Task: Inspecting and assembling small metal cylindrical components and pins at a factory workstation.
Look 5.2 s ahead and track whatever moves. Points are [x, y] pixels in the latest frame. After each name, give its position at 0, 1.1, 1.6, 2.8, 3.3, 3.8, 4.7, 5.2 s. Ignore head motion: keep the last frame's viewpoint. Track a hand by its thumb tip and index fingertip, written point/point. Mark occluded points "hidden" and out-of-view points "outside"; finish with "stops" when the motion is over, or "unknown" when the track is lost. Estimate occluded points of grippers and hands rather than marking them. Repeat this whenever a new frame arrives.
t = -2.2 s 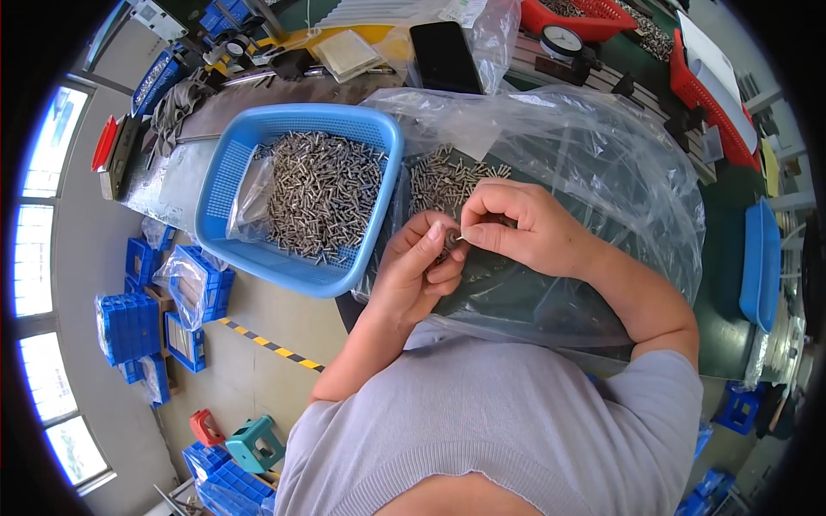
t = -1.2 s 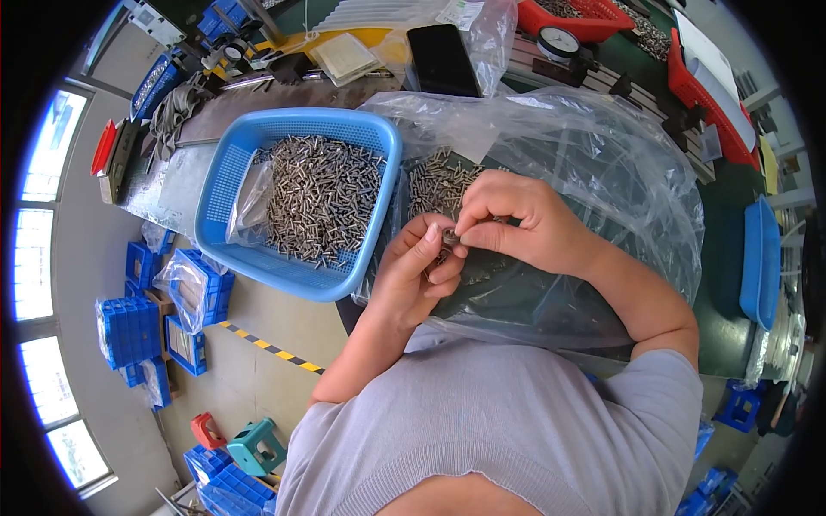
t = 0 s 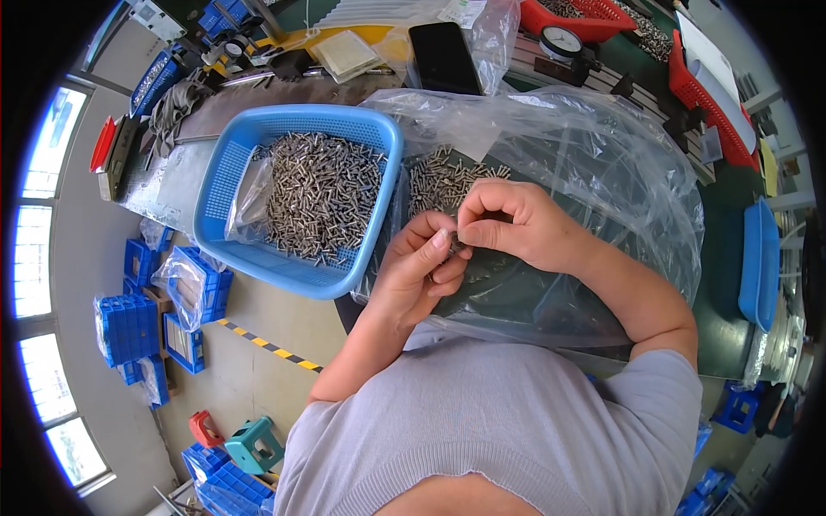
round metal ring gauge: [456, 241] [439, 233] [441, 233] [439, 238] [426, 233] [447, 241] stops
left hand: [440, 230]/[452, 231] [415, 221]/[443, 220] [419, 222]/[442, 219] [416, 222]/[442, 219] [399, 224]/[427, 216] [430, 234]/[441, 230] [427, 234]/[450, 232] [432, 233]/[452, 234]
right hand: [465, 235]/[473, 232] [480, 209]/[477, 197] [477, 213]/[476, 202] [459, 231]/[462, 220] [467, 221]/[465, 214] [462, 224]/[468, 224] [454, 237]/[461, 233] [451, 248]/[453, 232]

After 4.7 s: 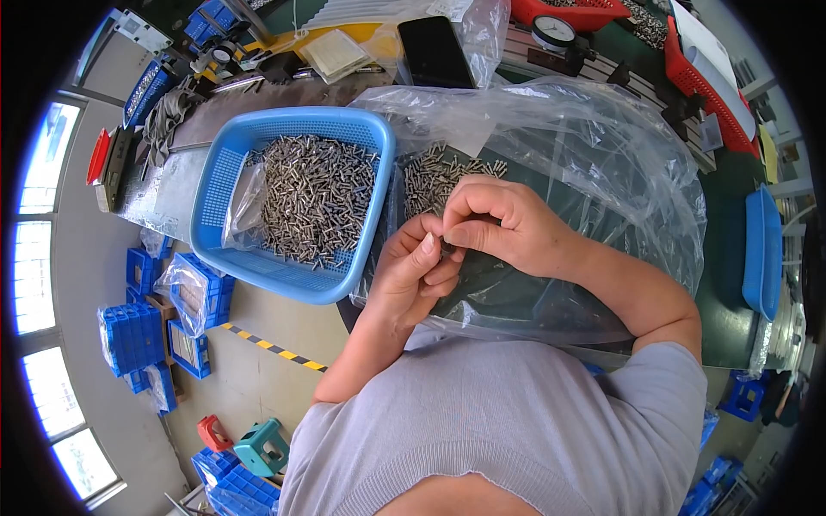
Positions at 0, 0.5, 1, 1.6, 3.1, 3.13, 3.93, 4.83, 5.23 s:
round metal ring gauge: [447, 244] [442, 243] [438, 241] [425, 236] [444, 243] [443, 243] [448, 244] [435, 226] [415, 224]
left hand: [423, 234]/[447, 230] [428, 232]/[450, 233] [418, 224]/[448, 225] [399, 230]/[423, 220] [422, 234]/[443, 229] [421, 235]/[442, 230] [432, 234]/[448, 239] [420, 226]/[440, 210] [382, 221]/[417, 204]
right hand: [451, 236]/[459, 231] [449, 247]/[450, 230] [450, 236]/[453, 221] [463, 222]/[461, 215] [456, 230]/[463, 229] [456, 231]/[463, 230] [456, 248]/[456, 232] [471, 199]/[474, 189] [468, 215]/[471, 207]

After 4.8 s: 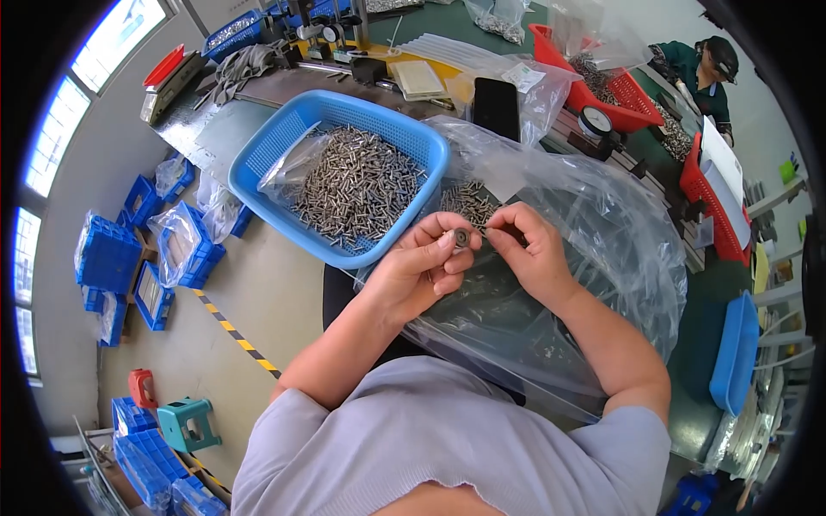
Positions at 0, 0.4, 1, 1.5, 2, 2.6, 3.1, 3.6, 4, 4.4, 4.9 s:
round metal ring gauge: [461, 237] [454, 220] [478, 236] [494, 248] [478, 266] [478, 256] [476, 260] [483, 262] [483, 286] [478, 262] [475, 256]
small metal pin: hidden hidden hidden hidden hidden [494, 224] [482, 258] [485, 264] hidden hidden hidden
left hand: [449, 233]/[468, 226] [430, 206]/[459, 206] [349, 117]/[360, 114] [487, 240]/[498, 242] [469, 259]/[487, 259] [464, 251]/[484, 248] [465, 253]/[478, 251] [473, 257]/[482, 257] [476, 283]/[480, 284] [470, 255]/[481, 253] [464, 254]/[481, 252]
right hand: [491, 232]/[496, 225] [485, 245]/[489, 239] [480, 250]/[485, 245] [517, 214]/[516, 208] [513, 264]/[517, 242] [502, 230]/[504, 222] [491, 267]/[497, 257] [493, 277]/[499, 264] [486, 295]/[491, 279] [485, 266]/[493, 254] [495, 263]/[496, 247]

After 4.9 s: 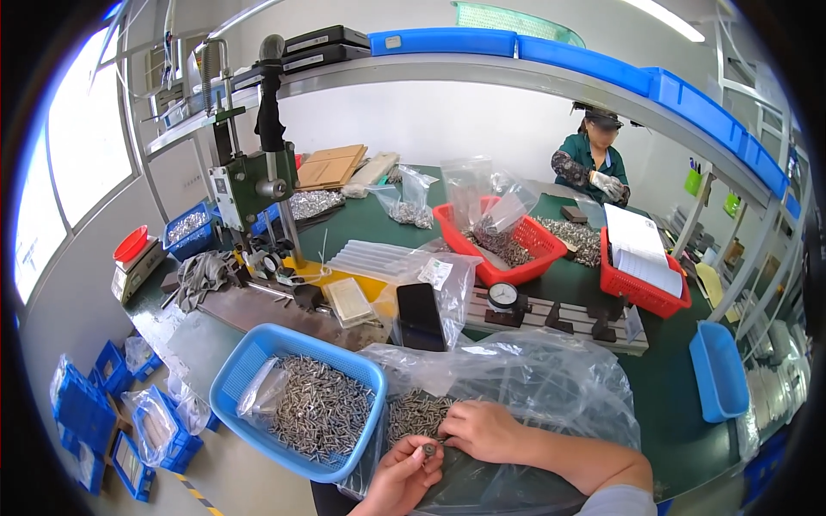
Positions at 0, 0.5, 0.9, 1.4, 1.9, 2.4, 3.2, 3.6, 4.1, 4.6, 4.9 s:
left hand: [419, 450]/[432, 444] [422, 456]/[432, 446] [422, 452]/[432, 441] [422, 448]/[435, 440] [425, 450]/[435, 444] [426, 451]/[440, 449] [401, 445]/[417, 435] [413, 447]/[425, 440] [419, 449]/[431, 444] [422, 451]/[435, 447] [407, 445]/[425, 440]

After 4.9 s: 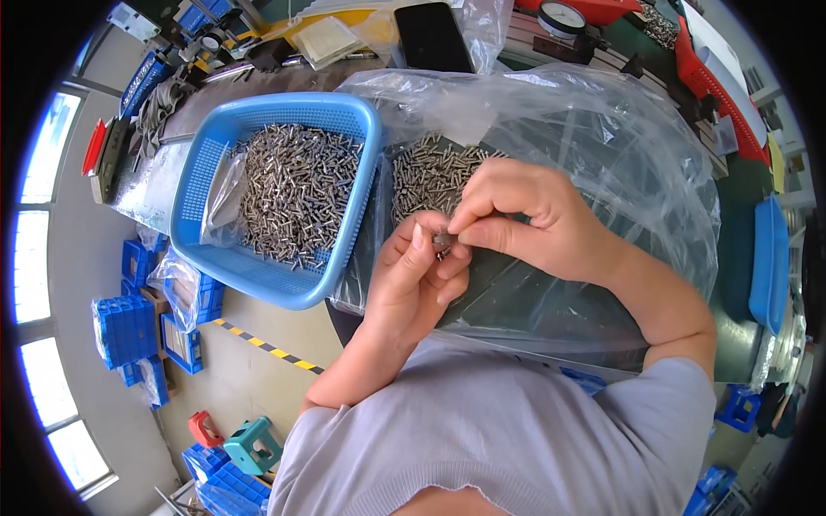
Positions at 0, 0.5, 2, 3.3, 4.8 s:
left hand: [417, 230]/[446, 220] [413, 236]/[439, 216] [434, 238]/[462, 236] [434, 231]/[455, 226] [427, 230]/[454, 213]
right hand: [474, 232]/[471, 218] [473, 229]/[471, 219] [466, 263]/[468, 237] [470, 231]/[481, 227] [495, 204]/[491, 192]

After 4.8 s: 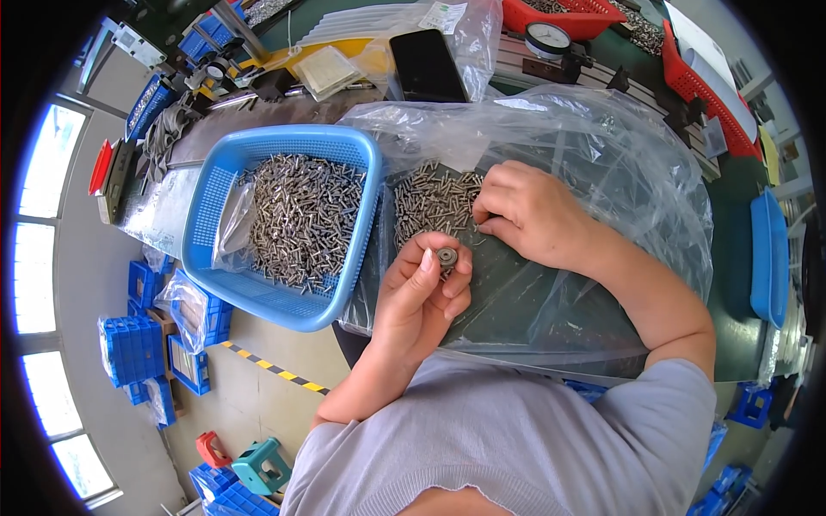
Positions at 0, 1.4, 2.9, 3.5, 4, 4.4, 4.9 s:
left hand: [427, 253]/[452, 237] [437, 257]/[457, 257] [433, 254]/[452, 245] [431, 250]/[452, 247] [414, 250]/[439, 243] unknown
right hand: [492, 225]/[487, 214] [466, 276]/[468, 253] [466, 253]/[470, 245] [464, 267]/[455, 248] [472, 240]/[469, 232] [472, 246]/[466, 235] [475, 235]/[473, 229]

